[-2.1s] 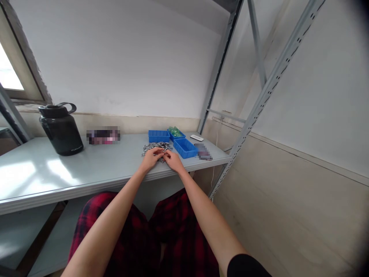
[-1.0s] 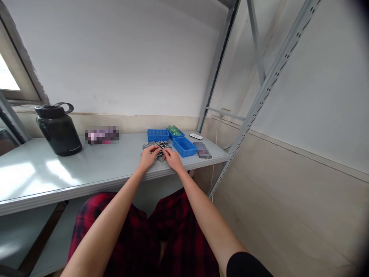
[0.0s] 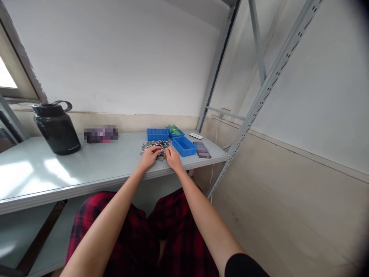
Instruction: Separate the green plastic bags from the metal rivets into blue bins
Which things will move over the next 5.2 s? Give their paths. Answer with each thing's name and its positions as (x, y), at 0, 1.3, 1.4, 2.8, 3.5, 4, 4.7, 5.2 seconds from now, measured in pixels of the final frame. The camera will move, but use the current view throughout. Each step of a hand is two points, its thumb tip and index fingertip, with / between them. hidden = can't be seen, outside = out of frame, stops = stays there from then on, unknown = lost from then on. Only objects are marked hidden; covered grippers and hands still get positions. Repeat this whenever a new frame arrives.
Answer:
right hand: (166, 149)/(165, 155) (164, 151)/(162, 155) (164, 151)/(162, 155) (164, 151)/(163, 154) (170, 148)/(167, 150) (169, 147)/(167, 149) (180, 138)/(179, 137) (167, 154)/(164, 154)

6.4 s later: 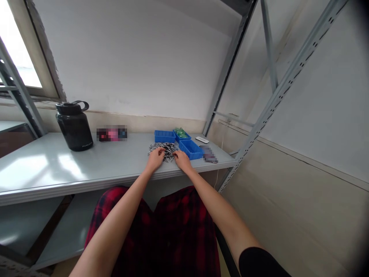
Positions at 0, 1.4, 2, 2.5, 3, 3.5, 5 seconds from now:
small green plastic bag: (174, 155) (169, 151) (168, 151) (167, 151) (169, 152) (171, 151) (173, 151)
right hand: (176, 156)/(172, 155) (169, 153)/(169, 153) (170, 152)/(168, 152) (168, 153)/(166, 152) (170, 152)/(168, 152) (173, 150)/(171, 155) (174, 149)/(173, 152)

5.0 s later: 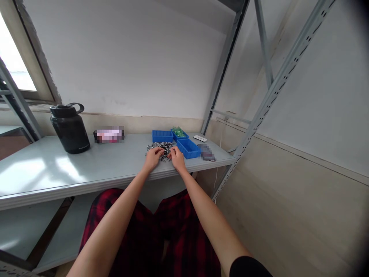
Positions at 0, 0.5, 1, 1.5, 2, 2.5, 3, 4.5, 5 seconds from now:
small green plastic bag: (170, 150) (169, 151) (185, 137) hidden hidden hidden hidden hidden hidden
right hand: (171, 148)/(170, 151) (171, 149)/(169, 151) (188, 137)/(186, 139) (175, 154)/(172, 153) (173, 151)/(168, 147) (168, 149)/(170, 148) (168, 149)/(168, 149) (167, 149)/(167, 150) (171, 147)/(170, 148)

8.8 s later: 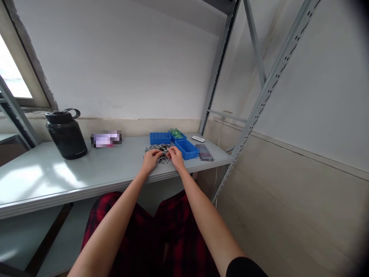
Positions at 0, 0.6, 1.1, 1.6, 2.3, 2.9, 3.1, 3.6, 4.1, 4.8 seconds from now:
small green plastic bag: (167, 150) (167, 151) (175, 141) hidden hidden hidden hidden hidden hidden hidden
right hand: (168, 148)/(168, 150) (168, 149)/(168, 151) (176, 140)/(175, 142) (172, 151)/(170, 149) (167, 156)/(164, 157) (165, 150)/(165, 150) stops

